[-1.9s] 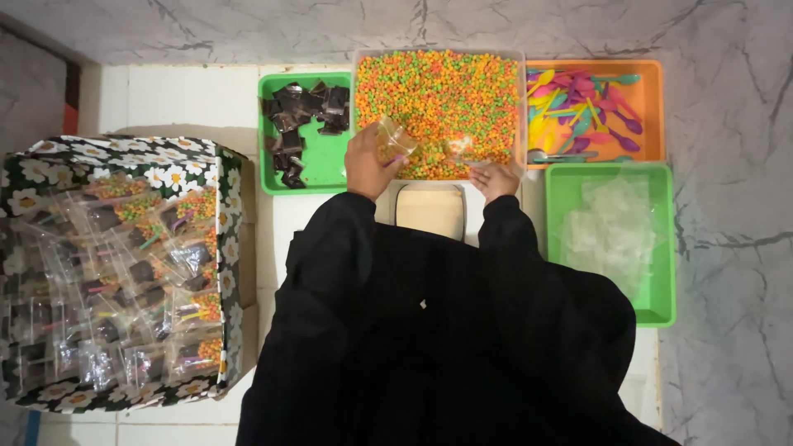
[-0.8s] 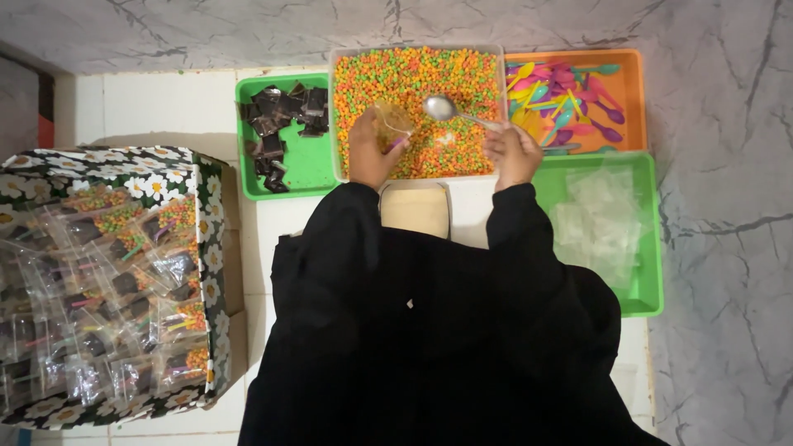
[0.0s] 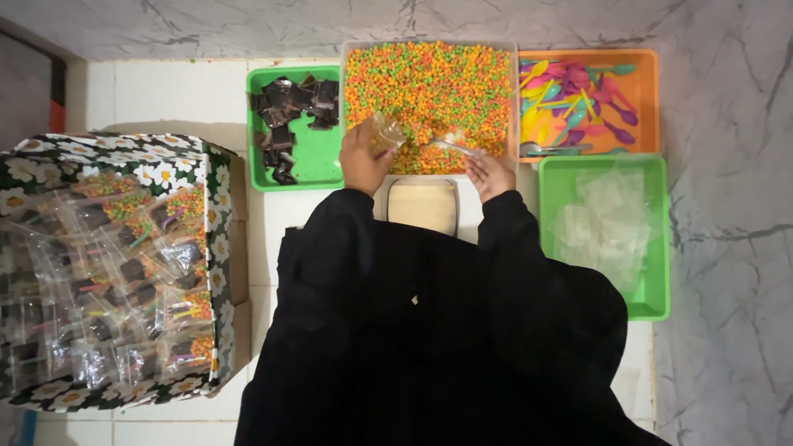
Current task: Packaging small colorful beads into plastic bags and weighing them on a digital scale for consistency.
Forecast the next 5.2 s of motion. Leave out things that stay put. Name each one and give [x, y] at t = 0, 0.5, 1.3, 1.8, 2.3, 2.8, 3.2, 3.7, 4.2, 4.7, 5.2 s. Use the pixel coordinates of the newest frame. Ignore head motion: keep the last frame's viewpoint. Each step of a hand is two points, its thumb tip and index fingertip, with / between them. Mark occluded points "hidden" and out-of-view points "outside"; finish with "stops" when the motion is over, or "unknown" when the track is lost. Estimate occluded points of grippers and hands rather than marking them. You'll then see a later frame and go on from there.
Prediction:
metal spoon: [444, 144] [439, 130] [448, 163] [458, 139] [431, 132] [471, 151] [456, 137] stops
clear plastic bag with purple spoon: [387, 134] [403, 134] [374, 138] [386, 141] [395, 136] [376, 136] [388, 146] [352, 194] [390, 211] [436, 220] [425, 210]
left hand: [395, 154]/[372, 118] [415, 154]/[390, 115] [389, 156]/[357, 119] [395, 163]/[370, 124] [405, 156]/[379, 113] [388, 138]/[350, 113] [410, 160]/[367, 118] [375, 206]/[319, 192] [405, 219]/[363, 204] [429, 238]/[416, 204] [431, 294]/[417, 281]
right hand: [483, 149]/[480, 150] [474, 138]/[474, 136] [467, 168]/[467, 165] [497, 151]/[498, 147] [471, 141]/[469, 137] [496, 155]/[499, 152] [508, 185]/[515, 174] [444, 265]/[455, 261] [463, 251]/[470, 252] [458, 218]/[457, 214] [465, 212]/[466, 208]

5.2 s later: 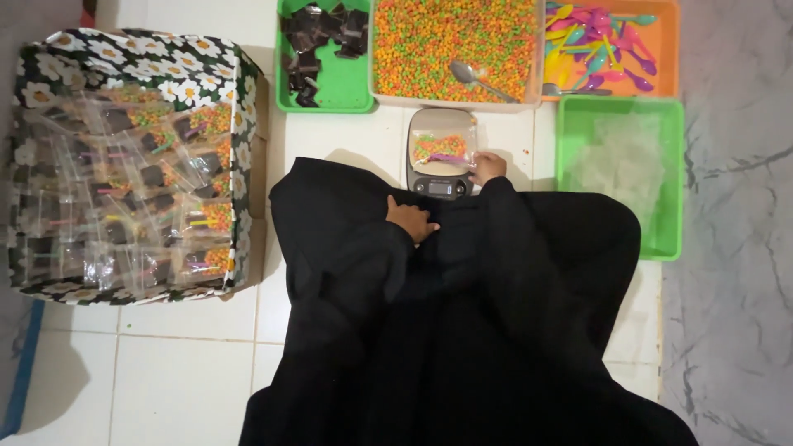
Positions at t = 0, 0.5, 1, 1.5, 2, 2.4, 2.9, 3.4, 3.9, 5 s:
clear plastic bag with purple spoon: [441, 147] [441, 147] [441, 147] [441, 147] [423, 111] [339, 114] [264, 113] [262, 102] [271, 98] [411, 153]
dark chocolate sachet: hidden hidden hidden hidden hidden hidden hidden [303, 97] [356, 132] [442, 140]
left hand: [438, 224]/[425, 216] [435, 210]/[421, 203] [434, 203]/[418, 196] [354, 136]/[338, 121] [341, 142]/[327, 127] [352, 153]/[300, 99] [297, 119]/[244, 108] [293, 108]/[242, 99] [305, 112]/[244, 93] [428, 178]/[405, 131]
right hand: [475, 154]/[477, 153] [469, 163]/[483, 155] [471, 166]/[476, 161] [476, 153]/[483, 147] [436, 124]/[437, 118] [361, 120]/[357, 113] [337, 97]/[334, 90] [316, 100]/[304, 87] [351, 136]/[355, 128] [438, 148]/[447, 134]

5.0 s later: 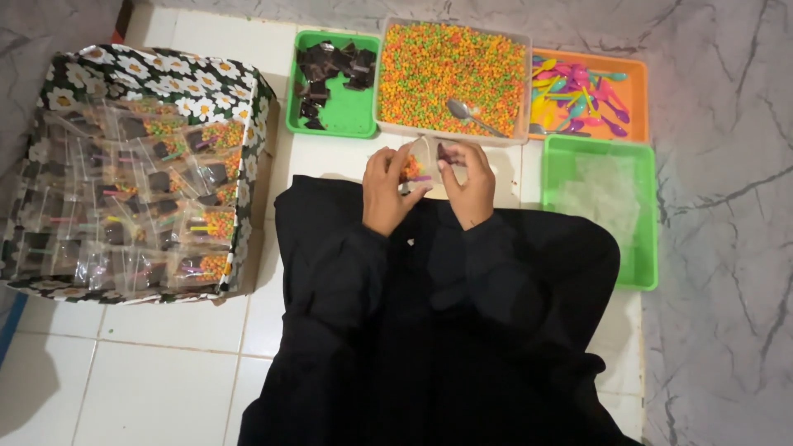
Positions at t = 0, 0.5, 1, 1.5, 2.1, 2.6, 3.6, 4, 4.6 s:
clear plastic bag with purple spoon: [415, 167] [423, 174] [427, 182] [436, 209] [446, 203] [446, 209] [355, 164] [219, 144] [238, 153]
dark chocolate sachet: [444, 154] [441, 166] [432, 179] [441, 197] [451, 196] [450, 198] [355, 147] [205, 137] [223, 153]
left hand: [430, 191]/[410, 147] [433, 196]/[415, 150] [440, 205]/[424, 159] [448, 193]/[440, 174] [454, 184]/[453, 176] [450, 181]/[448, 176] [339, 135]/[338, 131] [187, 142]/[181, 142] [211, 162]/[199, 167]
right hand: [439, 161]/[448, 149] [443, 172]/[453, 142] [444, 183]/[460, 144] [457, 178]/[478, 145] [460, 185]/[464, 184] [466, 187]/[469, 187] [514, 189]/[510, 166] [511, 188]/[517, 192] [514, 196]/[519, 192]

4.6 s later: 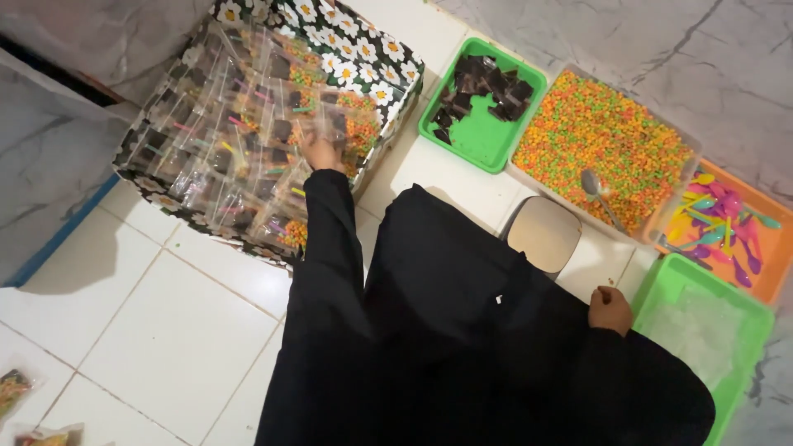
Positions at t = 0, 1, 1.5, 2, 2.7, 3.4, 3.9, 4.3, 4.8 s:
clear plastic zip bag: hidden hidden hidden [722, 370] [739, 347] [626, 259] [615, 273] [610, 269] [599, 284]
left hand: [321, 128]/[306, 127] [454, 195]/[451, 180] [447, 188]/[441, 174] [443, 187]/[437, 173] [564, 265]/[563, 251] [583, 259]/[580, 233] [591, 270]/[594, 249] [598, 274]/[600, 254] [620, 296]/[617, 270]
right hand: [596, 289]/[602, 287] [720, 356]/[725, 371] [693, 403]/[675, 407] [711, 370]/[705, 366] [753, 357]/[752, 362] [685, 313]/[710, 301] [589, 292]/[614, 276] [581, 300]/[610, 272] [613, 299]/[615, 282]

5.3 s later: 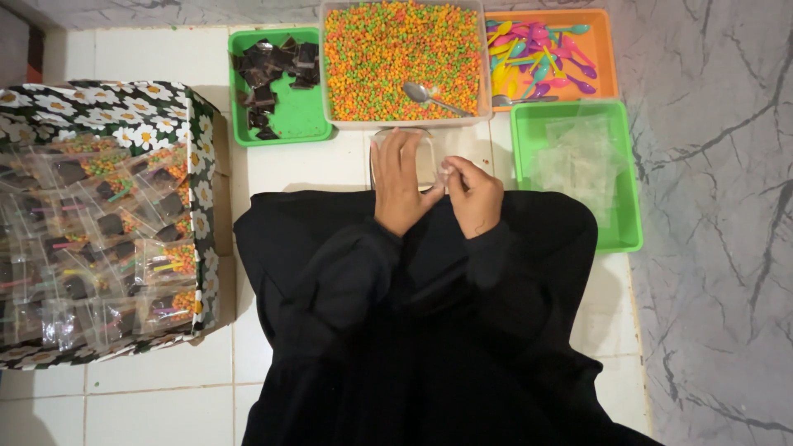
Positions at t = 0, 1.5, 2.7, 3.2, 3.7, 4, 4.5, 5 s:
clear plastic zip bag: [428, 167] [356, 133] [363, 130] [395, 151] [399, 168] [402, 167] [404, 170] [396, 165]
yellow plastic spoon: hidden hidden [531, 60] [450, 114] [455, 135] [425, 154] [411, 181] [407, 171]
left hand: [443, 177]/[420, 132] [377, 153]/[340, 104] [384, 148]/[348, 106] [418, 183]/[380, 121] [428, 194]/[389, 136] [428, 198]/[390, 144] [429, 197]/[396, 148] [414, 193]/[374, 140]
right hand: [451, 171]/[446, 160] [518, 124]/[522, 116] [513, 80]/[521, 80] [440, 118]/[440, 113] [444, 138]/[445, 129] [414, 163]/[423, 141] [401, 185]/[397, 179] [400, 180]/[405, 158]

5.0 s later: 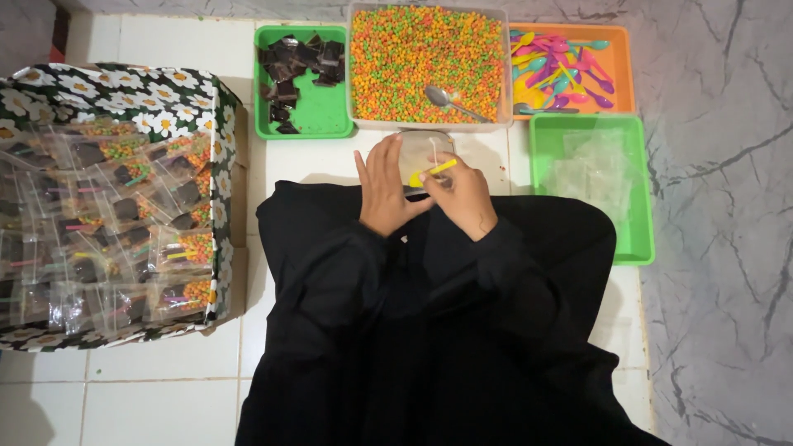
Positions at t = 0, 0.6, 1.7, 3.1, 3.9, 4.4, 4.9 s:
metal spoon: [452, 104] [452, 104] [455, 112] [462, 78] [452, 46] [454, 119] [426, 106]
clear plastic zip bag: [421, 165] [416, 162] [333, 109] [392, 91] [405, 72] [361, 100] [361, 85]
yellow plastic spoon: [432, 171] [414, 180] [341, 122] [386, 92] [401, 77] [354, 104] [354, 87]
left hand: [436, 194]/[402, 138] [443, 187]/[403, 131] [354, 123]/[317, 85] [404, 113]/[383, 78] [418, 94]/[391, 53] [377, 101]/[336, 73] [374, 98]/[348, 70]
right hand: [426, 180]/[431, 158] [429, 168]/[426, 161] [491, 118]/[492, 108] [500, 74]/[501, 77] [483, 36]/[481, 33] [470, 116]/[472, 116] [460, 104]/[456, 110]

